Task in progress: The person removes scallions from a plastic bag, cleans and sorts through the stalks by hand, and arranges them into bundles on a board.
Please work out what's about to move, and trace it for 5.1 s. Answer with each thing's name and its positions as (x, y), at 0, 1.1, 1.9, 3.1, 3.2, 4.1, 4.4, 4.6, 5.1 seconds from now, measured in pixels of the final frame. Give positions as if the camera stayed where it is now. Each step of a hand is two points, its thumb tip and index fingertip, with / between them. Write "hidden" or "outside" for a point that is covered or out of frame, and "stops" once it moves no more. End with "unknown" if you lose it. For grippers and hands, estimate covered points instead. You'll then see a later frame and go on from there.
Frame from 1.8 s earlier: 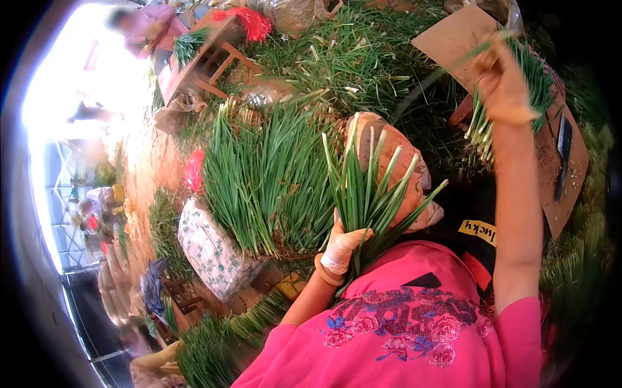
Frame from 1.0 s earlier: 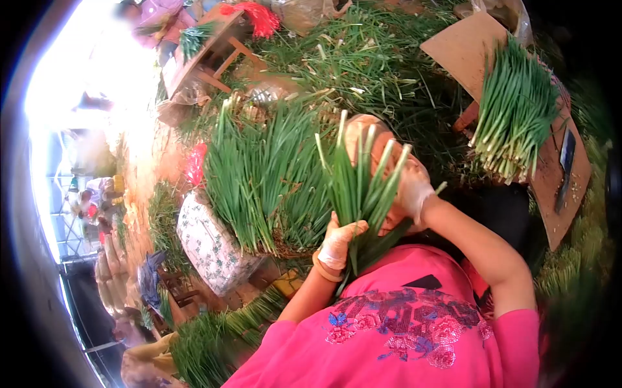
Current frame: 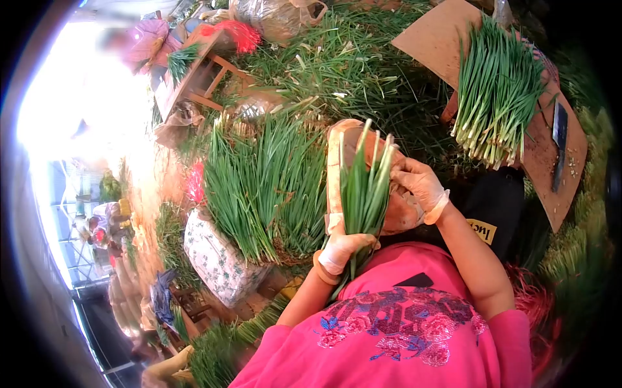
bunch of green scallions: (363, 194) (369, 197) (347, 189) (349, 180) (352, 178) (335, 161) (359, 166) (366, 164) (388, 167)
left hand: (373, 238)/(374, 215) (374, 233)/(376, 208) (360, 226)/(357, 207) (365, 216)/(363, 195) (362, 213)/(360, 192) (350, 180)/(349, 162) (379, 189)/(379, 162) (389, 184)/(386, 157) (389, 170)/(391, 130)
right hand: (393, 170)/(388, 166) (411, 174)/(412, 175) (393, 153)/(384, 154) (386, 149)/(377, 140) (385, 148)/(382, 139) (372, 181)/(370, 153) (373, 178)/(371, 141) (378, 182)/(377, 142) (393, 177)/(390, 151)

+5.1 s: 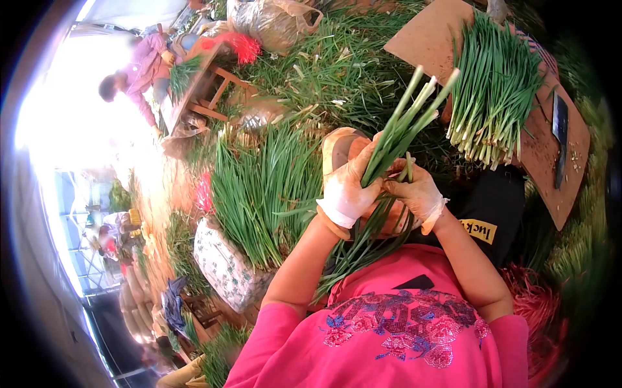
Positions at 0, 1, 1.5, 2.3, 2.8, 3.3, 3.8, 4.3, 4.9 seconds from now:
bunch of green scallions: (379, 175) (370, 183) (383, 189) (374, 199) (371, 206) (439, 19) outside outside (374, 120)
left hand: (380, 177)/(379, 139) (377, 203)/(388, 169) (367, 194)/(375, 179) (376, 155)/(373, 146) (370, 160)/(373, 144) (382, 217)/(385, 210) (324, 144)/(294, 88) (376, 164)/(375, 150) (291, 120)/(393, 87)
right hand: (385, 184)/(381, 159) (412, 130)/(406, 126) (404, 131)/(394, 123) (399, 130)/(391, 125) (391, 129)/(386, 119) unknown

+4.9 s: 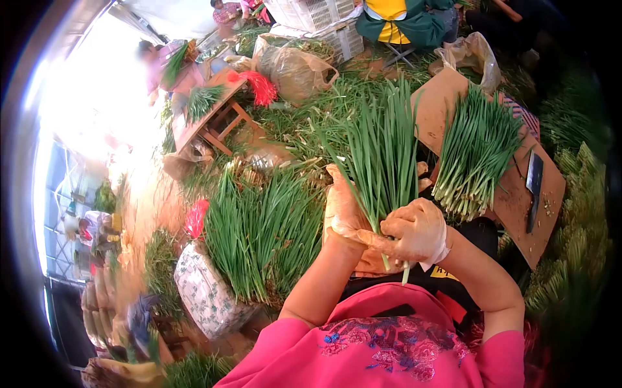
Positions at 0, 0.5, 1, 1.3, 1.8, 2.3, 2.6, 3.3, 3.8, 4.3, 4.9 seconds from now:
bunch of green scallions: (385, 170) (388, 182) (399, 153) (404, 157) (386, 152) (391, 164) (389, 169) (353, 158) (423, 112) (439, 132) (451, 125)
left hand: (328, 161)/(399, 150) (357, 174)/(396, 167) (386, 227)/(397, 198) (382, 234)/(394, 202) (369, 233)/(380, 197) (371, 232)/(375, 213) (367, 235)/(374, 214) (356, 213)/(364, 188) (430, 153)/(431, 136) (441, 157)/(442, 148) (456, 149)/(454, 142)
right hand: (383, 243)/(359, 232) (368, 257)/(355, 248) (425, 235)/(413, 215) (489, 136)/(483, 116) (524, 119)/(513, 117) (458, 124)/(447, 106) (451, 143)/(444, 138) (454, 244)/(453, 225) (485, 193)/(480, 175) (488, 174)/(486, 166) (499, 199)/(493, 188)

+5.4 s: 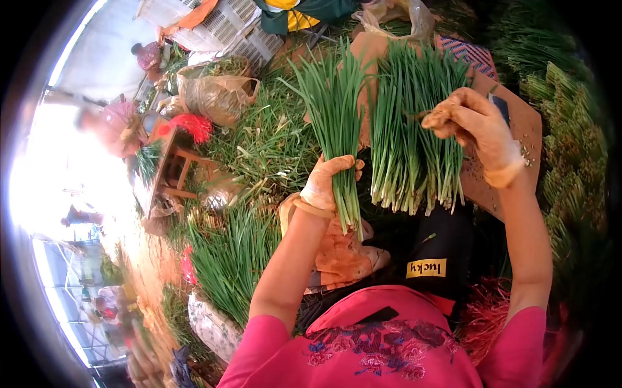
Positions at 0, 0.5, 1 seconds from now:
bunch of green scallions: (336, 131) (401, 116) (401, 121)
left hand: (348, 158)/(347, 147) (415, 144)/(401, 120) (396, 144)/(376, 114)
right hand: (453, 103)/(453, 114) (396, 265)/(394, 257) (456, 242)/(457, 238)

